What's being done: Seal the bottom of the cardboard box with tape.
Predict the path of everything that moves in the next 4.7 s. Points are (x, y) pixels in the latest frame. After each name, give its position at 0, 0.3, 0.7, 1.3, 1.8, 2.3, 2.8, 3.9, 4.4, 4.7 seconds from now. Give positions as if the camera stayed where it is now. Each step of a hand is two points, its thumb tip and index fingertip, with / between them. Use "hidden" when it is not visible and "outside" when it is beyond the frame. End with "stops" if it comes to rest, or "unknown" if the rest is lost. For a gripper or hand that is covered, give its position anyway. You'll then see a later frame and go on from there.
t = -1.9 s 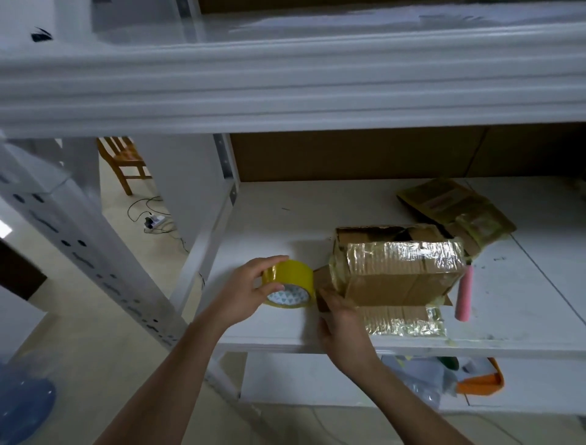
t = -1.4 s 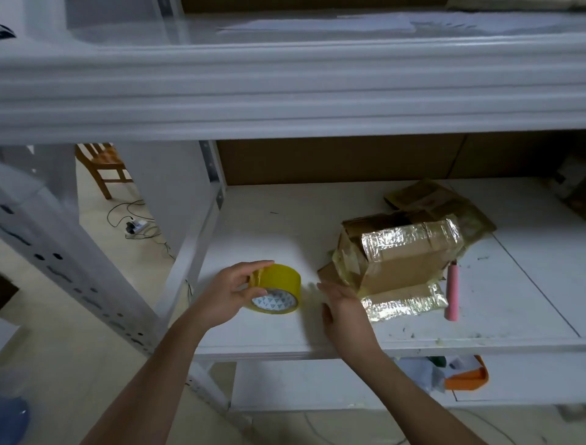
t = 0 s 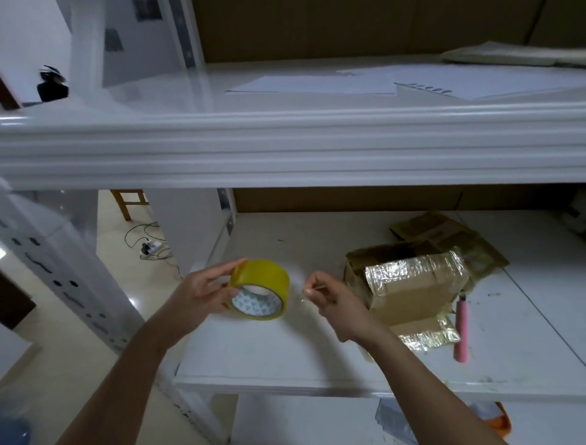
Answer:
yellow tape roll: (259, 289) (254, 269) (363, 225) (384, 241) (405, 248) (407, 251) (405, 252) (387, 252) (355, 264) (330, 290)
small taped cardboard box: (406, 289) (406, 289) (406, 289) (406, 289) (418, 305) (420, 302) (420, 301) (400, 298) (391, 298) (387, 296)
left hand: (248, 290)/(248, 262) (233, 270)/(236, 237) (346, 220)/(344, 187) (376, 258)/(359, 221) (386, 264)/(378, 221) (394, 265)/(380, 226) (394, 271)/(379, 228) (364, 259)/(383, 230) (341, 264)/(359, 236) (320, 287)/(338, 263)
right hand: (308, 291)/(310, 297) (315, 259)/(309, 262) (422, 228)/(408, 217) (435, 245)/(424, 237) (443, 254)/(443, 243) (434, 255)/(438, 255) (444, 285)/(439, 255) (409, 302)/(418, 249) (392, 298)/(397, 247) (391, 300)/(395, 249)

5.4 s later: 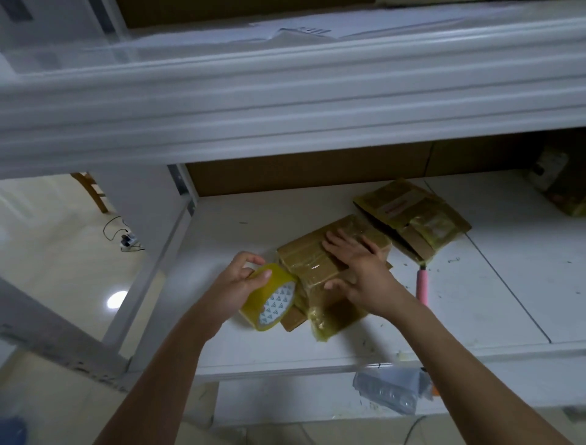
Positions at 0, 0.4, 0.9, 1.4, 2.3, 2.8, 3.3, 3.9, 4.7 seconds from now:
yellow tape roll: (268, 296) (270, 305) (273, 327) (275, 324) (271, 336) (270, 334) (273, 333) (272, 336) (254, 335)
small taped cardboard box: (331, 266) (324, 261) (320, 256) stops
pink utility knife: (422, 289) (422, 289) (422, 289) (422, 289) (422, 289) (412, 295) (403, 301) (325, 300) (321, 296)
left hand: (269, 270)/(268, 266) (272, 270)/(277, 274) (287, 285)/(286, 292) (287, 289)/(286, 286) (276, 290)/(274, 295) (276, 289)/(274, 292) (279, 286)/(276, 293) (277, 293)/(276, 297) (246, 297)/(248, 300)
right hand: (321, 281)/(321, 236) (300, 281)/(300, 241) (302, 279)/(299, 240) (291, 272)/(301, 245) (283, 281)/(299, 247) (414, 290)/(405, 269) (403, 313)/(401, 292) (305, 289)/(305, 278) (302, 295)/(304, 300)

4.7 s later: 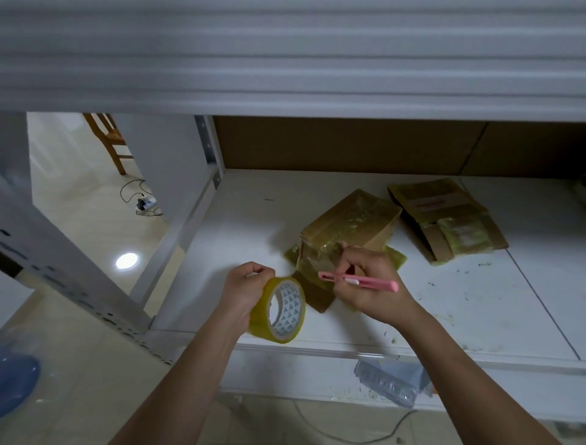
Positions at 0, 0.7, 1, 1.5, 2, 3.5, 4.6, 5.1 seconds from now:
yellow tape roll: (277, 310) (289, 312) (293, 318) (282, 313) (217, 297) (223, 284) stops
small taped cardboard box: (349, 239) (349, 239) (349, 239) (349, 239) (349, 239) (345, 257) (348, 260) (350, 258)
pink utility knife: (358, 281) (420, 292) stops
left hand: (273, 272)/(274, 275) (294, 269)/(294, 272) (307, 269)/(302, 276) (285, 276)/(294, 267) (230, 277)/(220, 288) (306, 289)/(340, 250) (335, 289)/(338, 254) (345, 296)/(340, 254)
right hand: (335, 278)/(338, 283) (431, 308)/(424, 279) (409, 288)/(401, 274) (306, 287)/(309, 302) (267, 273)/(271, 290) (362, 276)/(350, 257) (345, 293)/(354, 258) (343, 296)/(356, 256)

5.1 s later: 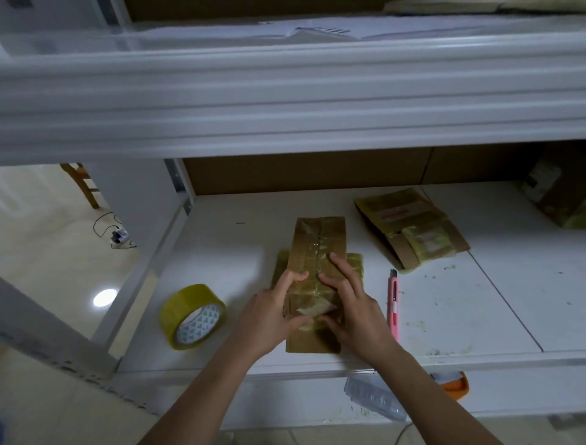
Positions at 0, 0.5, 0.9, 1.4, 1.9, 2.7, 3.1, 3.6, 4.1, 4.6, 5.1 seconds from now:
yellow tape roll: (192, 317) (192, 317) (191, 319) (174, 327) (172, 328) (150, 299) (192, 282) (228, 289) (245, 287) (253, 299) (260, 303)
left hand: (315, 314)/(307, 273) (295, 303)/(293, 251) (207, 290)/(198, 297) (181, 307)/(179, 303) (180, 308)/(178, 302) (146, 291)/(152, 279) (187, 269)/(190, 257) (259, 255)/(260, 256) (277, 260)/(274, 261) (285, 274)/(279, 276) (290, 273)/(284, 277)
right hand: (314, 315)/(323, 273) (336, 300)/(320, 255) (253, 281)/(239, 260) (228, 299)/(214, 297) (227, 304)/(207, 309) (219, 258)/(207, 263) (265, 240)/(257, 242) (348, 253)/(363, 233) (359, 263)/(369, 250) (348, 276)/(351, 267) (368, 266)/(378, 251)

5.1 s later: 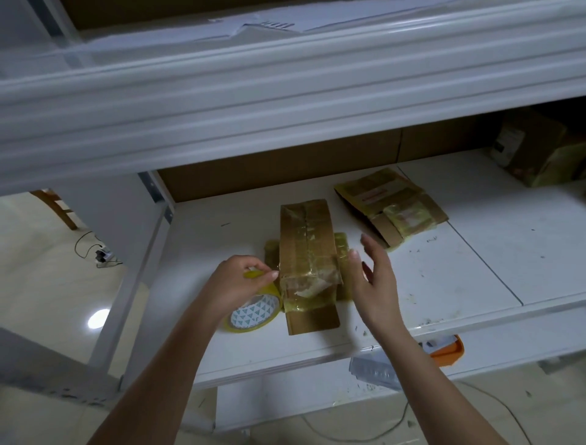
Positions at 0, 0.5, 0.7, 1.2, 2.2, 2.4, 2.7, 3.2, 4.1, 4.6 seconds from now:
yellow tape roll: (252, 302) (259, 309) (266, 311) (283, 314) (266, 332) (265, 331) (268, 330) (273, 329) (272, 331) (257, 329)
small taped cardboard box: (309, 260) (310, 261) (311, 260) (314, 256) (294, 252) (298, 253) stops
pink utility knife: (362, 297) (362, 297) (362, 297) (362, 297) (362, 297) (362, 297) (362, 297) (381, 283) (323, 288) (324, 314)
left hand: (278, 268)/(273, 273) (280, 269)/(275, 275) (282, 270)/(277, 278) (301, 271)/(296, 280) (283, 284)/(283, 294) (285, 284)/(285, 294) (280, 286)/(285, 288) (283, 285)/(286, 288) (281, 287)/(281, 289) (268, 284)/(269, 288)
right hand: (351, 251)/(359, 234) (323, 267)/(324, 241) (313, 262)/(316, 241) (316, 251)/(325, 229) (300, 261)/(303, 252) (291, 273)/(304, 257) (292, 281)/(302, 262) (392, 290)/(376, 263) (297, 276)/(296, 273) (304, 302)/(306, 307)

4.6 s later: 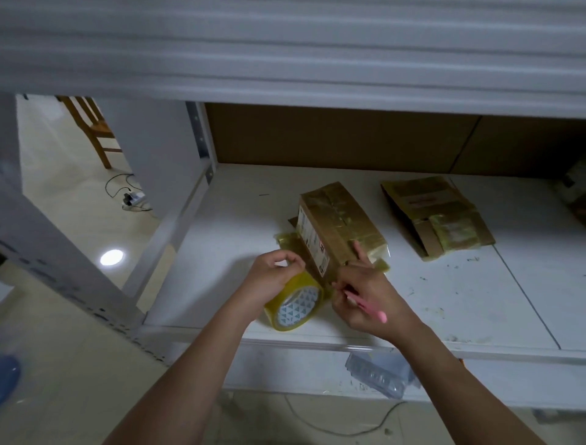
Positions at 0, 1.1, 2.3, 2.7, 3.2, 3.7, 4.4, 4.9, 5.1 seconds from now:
yellow tape roll: (294, 300) (303, 308) (181, 302) (194, 287) (205, 290) (239, 274) stops
small taped cardboard box: (341, 237) (341, 237) (341, 237) (341, 237) (341, 237) (340, 251) (334, 258) stops
pink utility knife: (361, 304) (430, 299) (423, 295) stops
left hand: (306, 261)/(306, 265) (309, 267)/(308, 272) (216, 278)/(200, 285) (221, 251)/(215, 262) (233, 255)/(225, 249) (328, 254)/(335, 244) (336, 283)/(329, 253) (305, 293)/(336, 260) (326, 301)/(339, 259)
right hand: (341, 287)/(342, 293) (425, 300)/(420, 271) (261, 265)/(264, 279) (258, 275)/(265, 285) (287, 298)/(288, 287) (389, 250)/(371, 236) (347, 277)/(358, 258) (390, 282)/(364, 257) (380, 287)/(366, 254)

